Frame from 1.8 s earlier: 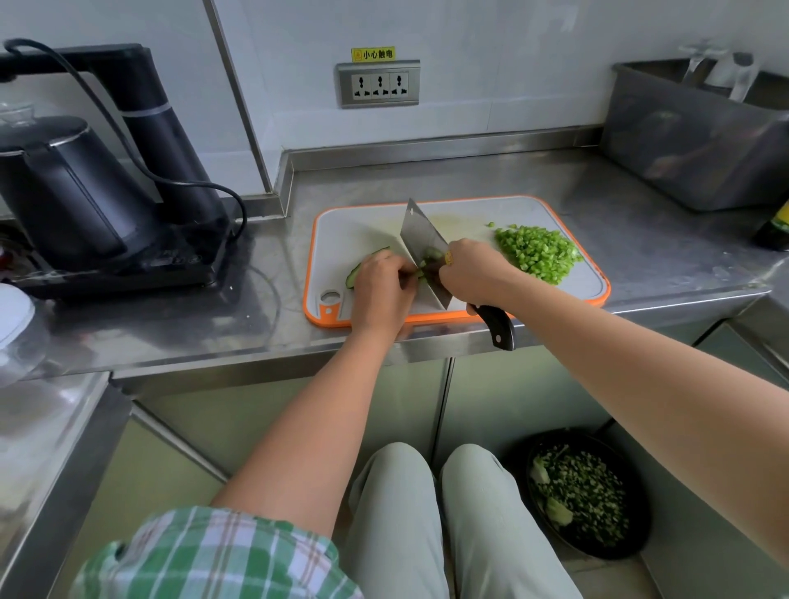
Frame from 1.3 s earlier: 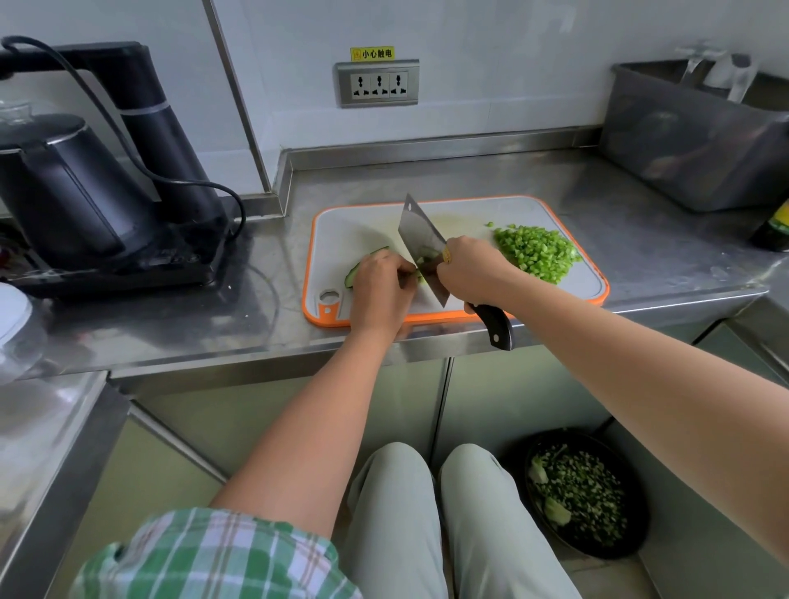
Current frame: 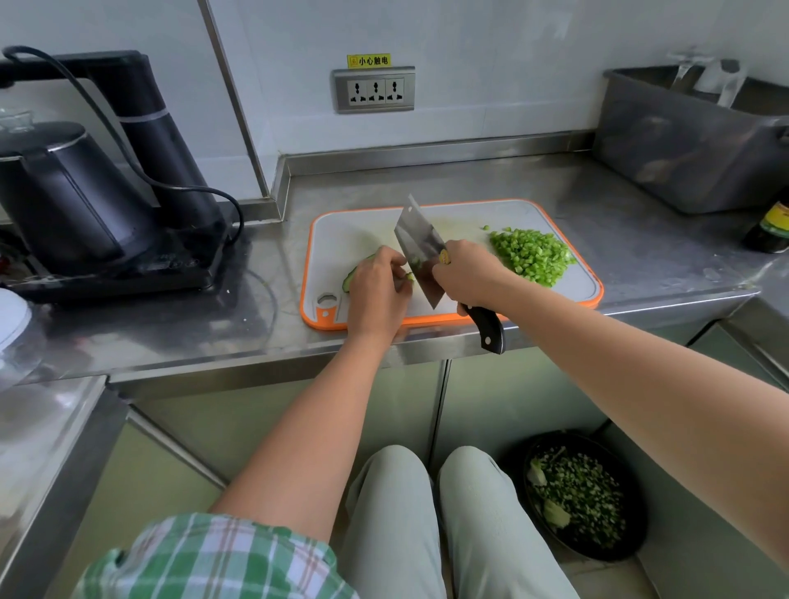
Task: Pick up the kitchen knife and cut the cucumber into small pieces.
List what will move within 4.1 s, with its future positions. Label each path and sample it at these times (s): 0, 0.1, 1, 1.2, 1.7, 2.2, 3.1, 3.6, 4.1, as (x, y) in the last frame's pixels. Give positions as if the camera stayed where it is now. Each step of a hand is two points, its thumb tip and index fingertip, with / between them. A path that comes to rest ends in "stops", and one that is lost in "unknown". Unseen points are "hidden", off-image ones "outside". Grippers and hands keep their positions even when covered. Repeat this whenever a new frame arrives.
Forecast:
cleaver with black handle: (424, 256) (423, 259) (424, 258) (431, 266) (434, 259) (437, 268) (417, 268) (492, 255) (467, 257)
long cucumber piece: (351, 277) (351, 277) (377, 263) (374, 263) (380, 264) (379, 250) (368, 243) (415, 266) (419, 276)
small bunch of cucumber bits: (408, 275) (408, 276) (464, 256) (477, 251) stops
left hand: (402, 279)/(401, 264) (401, 279)/(399, 261) (377, 274)/(377, 261) (369, 280)/(362, 267) (369, 270)/(365, 266) (368, 257)/(360, 261) (356, 257)/(353, 252) (398, 265)/(399, 260) (412, 278)/(408, 269)
right hand: (447, 269)/(446, 271) (445, 271)/(443, 274) (442, 273)/(441, 279) (448, 283)/(452, 291) (452, 276)/(453, 281) (451, 287)/(455, 294) (435, 287)/(433, 289) (514, 268)/(506, 269) (490, 273)/(491, 280)

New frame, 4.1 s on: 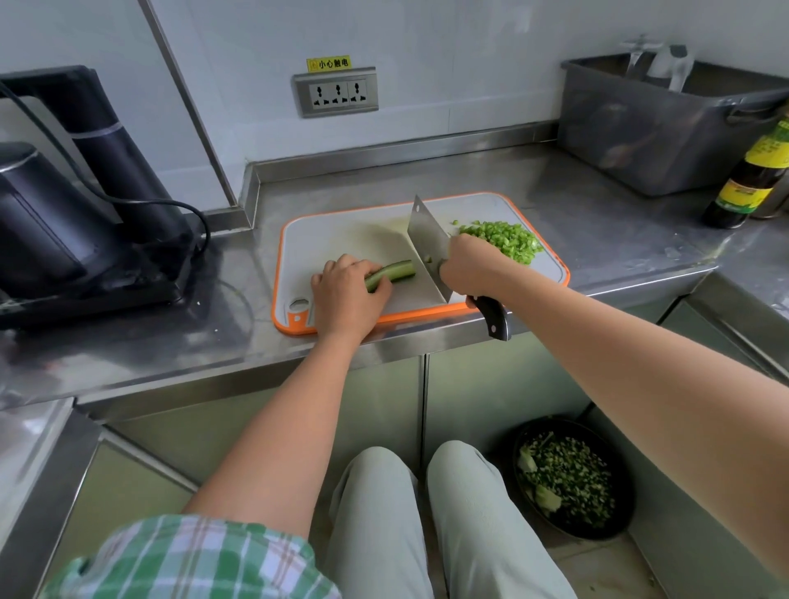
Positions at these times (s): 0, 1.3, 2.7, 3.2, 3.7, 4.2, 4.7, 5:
cleaver with black handle: (434, 252) (488, 229) (416, 237) (405, 241) (388, 232) (421, 244) (412, 249) (411, 232)
small bunch of cucumber bits: (469, 230) (462, 255) (434, 232) (458, 227) (454, 234) (454, 234) (454, 234) hidden
left hand: (383, 276)/(379, 268) (445, 250)/(447, 252) (398, 220)/(421, 241) (381, 221)/(390, 244) (366, 214)/(388, 241) (381, 262)/(374, 276) (385, 268)/(382, 284) (386, 275)/(382, 287)
right hand: (457, 266)/(459, 272) (498, 235)/(495, 252) (427, 244)/(403, 221) (437, 235)/(435, 219) (394, 263)/(395, 261) (436, 264)/(433, 271) (444, 273)/(447, 289) (434, 260)/(432, 267)

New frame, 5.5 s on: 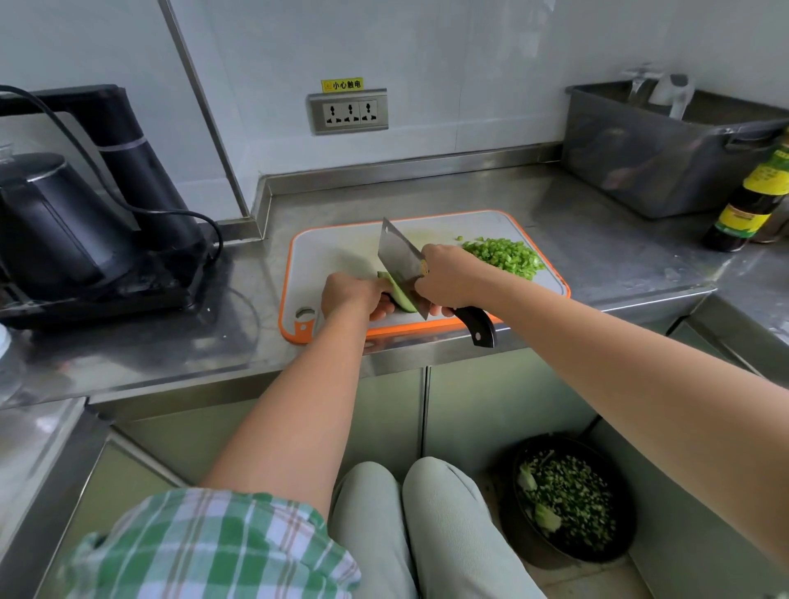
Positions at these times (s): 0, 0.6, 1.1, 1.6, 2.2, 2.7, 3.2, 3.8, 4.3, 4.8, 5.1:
cleaver with black handle: (408, 269) (410, 275) (404, 274) (408, 261) (404, 275) (396, 271) (406, 262) (395, 275) (391, 271) (396, 273) (398, 272)
left hand: (394, 287)/(387, 297) (394, 291)/(388, 297) (392, 291)/(386, 296) (390, 292)/(383, 294) (394, 293)/(388, 298) (394, 292)/(387, 296) (388, 293)/(381, 296) (389, 294)/(383, 295) (385, 296)/(382, 297) stops
right hand: (433, 284)/(428, 284) (432, 287)/(437, 296) (431, 294)/(432, 301) (436, 282)/(433, 288) (436, 298)/(433, 310) (419, 289)/(421, 293) (435, 282)/(430, 288) (423, 302)/(421, 315) (411, 290)/(415, 294) (423, 286)/(419, 295) (427, 286)/(425, 294)

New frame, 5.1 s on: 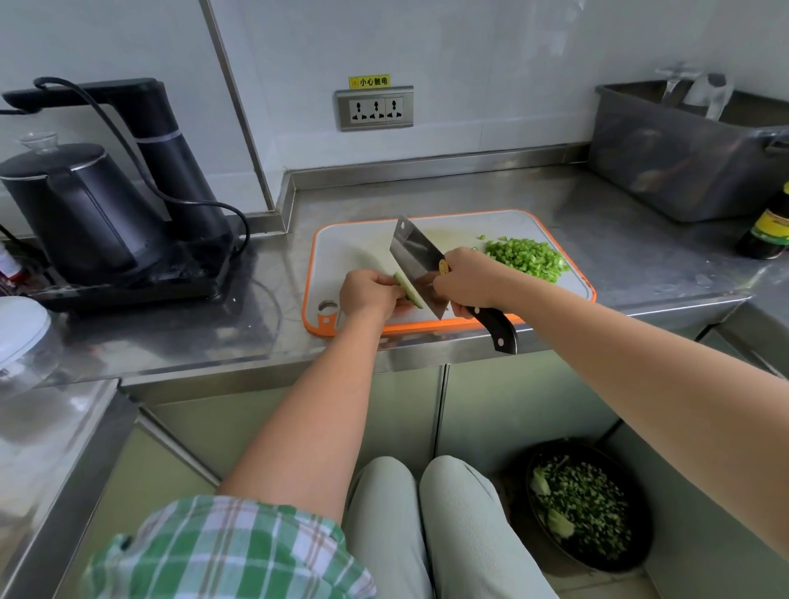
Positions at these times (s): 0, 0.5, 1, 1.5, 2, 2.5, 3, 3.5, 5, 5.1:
cleaver with black handle: (423, 268) (411, 272) (415, 253) (431, 242) (421, 264) (414, 263) (404, 262) (436, 223) (460, 231) (459, 230)
long cucumber piece: (409, 290) (407, 296) (400, 275) (403, 284) (404, 284) (405, 289) (399, 281) (407, 283) (432, 283) (432, 282)
left hand: (404, 295)/(401, 288) (404, 293)/(407, 290) (375, 269)/(377, 293) (394, 278)/(389, 283) (406, 275)/(399, 283) (403, 281)/(404, 285) (395, 289)/(404, 293) (400, 272)/(400, 293) (417, 279)/(412, 269) (415, 278)/(411, 268)
right hand: (451, 284)/(449, 291) (437, 301)/(436, 317) (441, 277)/(435, 281) (450, 269)/(446, 276) (440, 283)/(436, 291) (432, 291)/(427, 301) (421, 296)/(420, 299) (448, 246)/(441, 250) (469, 256)/(466, 255) (469, 254)/(466, 254)

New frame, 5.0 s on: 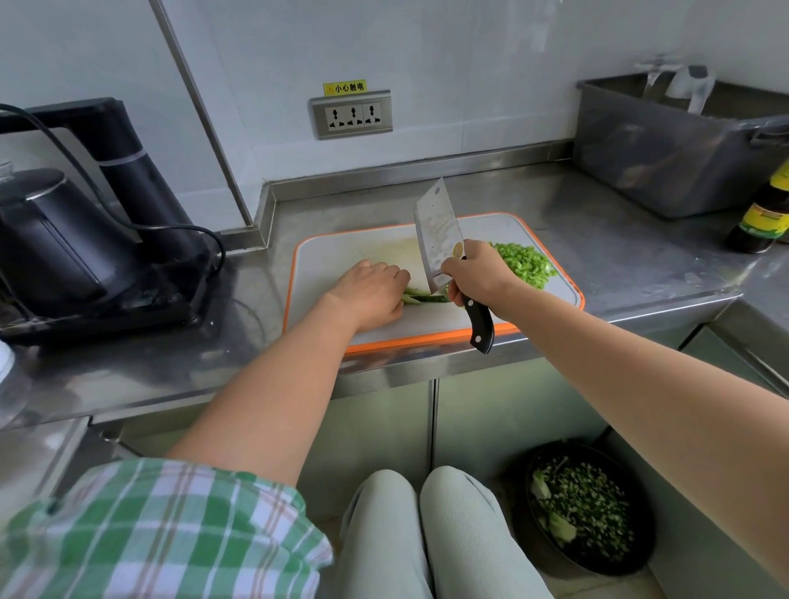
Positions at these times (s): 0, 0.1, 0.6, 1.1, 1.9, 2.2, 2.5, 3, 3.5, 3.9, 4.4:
cleaver with black handle: (441, 242) (441, 241) (422, 257) (417, 268) (421, 258) (415, 269) (419, 256) (414, 266) (414, 267) (414, 258) (412, 266)
long cucumber piece: (417, 295) (416, 294) (389, 294) stops
left hand: (400, 293)/(395, 281) (398, 292)/(394, 280) (386, 300)/(378, 281) (385, 298)/(389, 288) (386, 299)/(383, 292) (388, 303)/(383, 289) (375, 292)/(377, 287) (364, 299)/(386, 284) (381, 298)/(384, 289) (374, 300)/(381, 286) (373, 301)/(379, 291)
right hand: (452, 267)/(449, 266) (452, 265)/(449, 266) (449, 274)/(445, 282) (445, 295)/(441, 301) (452, 288)/(446, 287) (444, 295)/(439, 300) (447, 283)/(441, 284) (443, 293)/(436, 299) (442, 295)/(437, 305) (439, 280)/(435, 289) (441, 296)/(434, 297)

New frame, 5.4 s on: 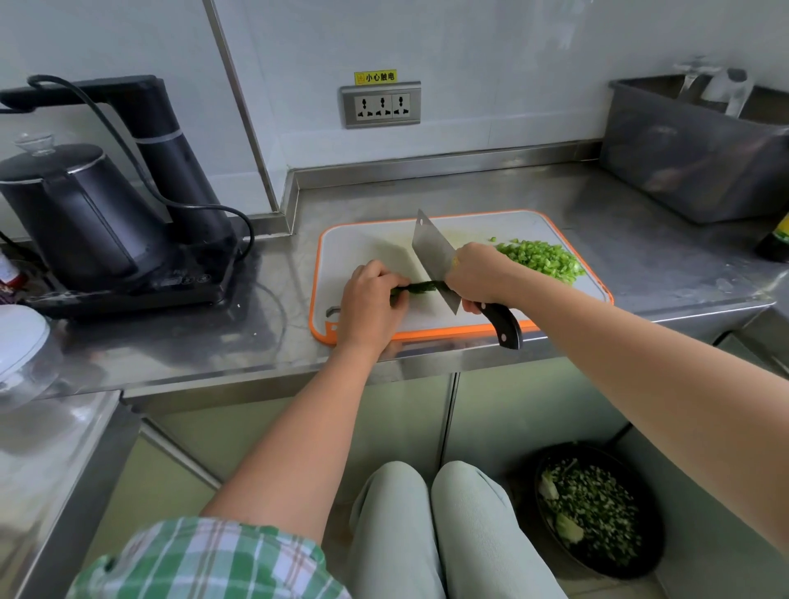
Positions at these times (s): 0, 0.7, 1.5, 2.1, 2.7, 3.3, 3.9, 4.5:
cleaver with black handle: (439, 261) (434, 263) (431, 263) (431, 265) (426, 261) (430, 260) (422, 263) (421, 262)
right hand: (457, 280)/(460, 287) (461, 294)/(457, 299) (460, 292)/(456, 299) (458, 293)/(455, 304) (454, 290)/(449, 298) (459, 289)/(452, 292) (451, 288)/(447, 299) (449, 291)/(445, 297)

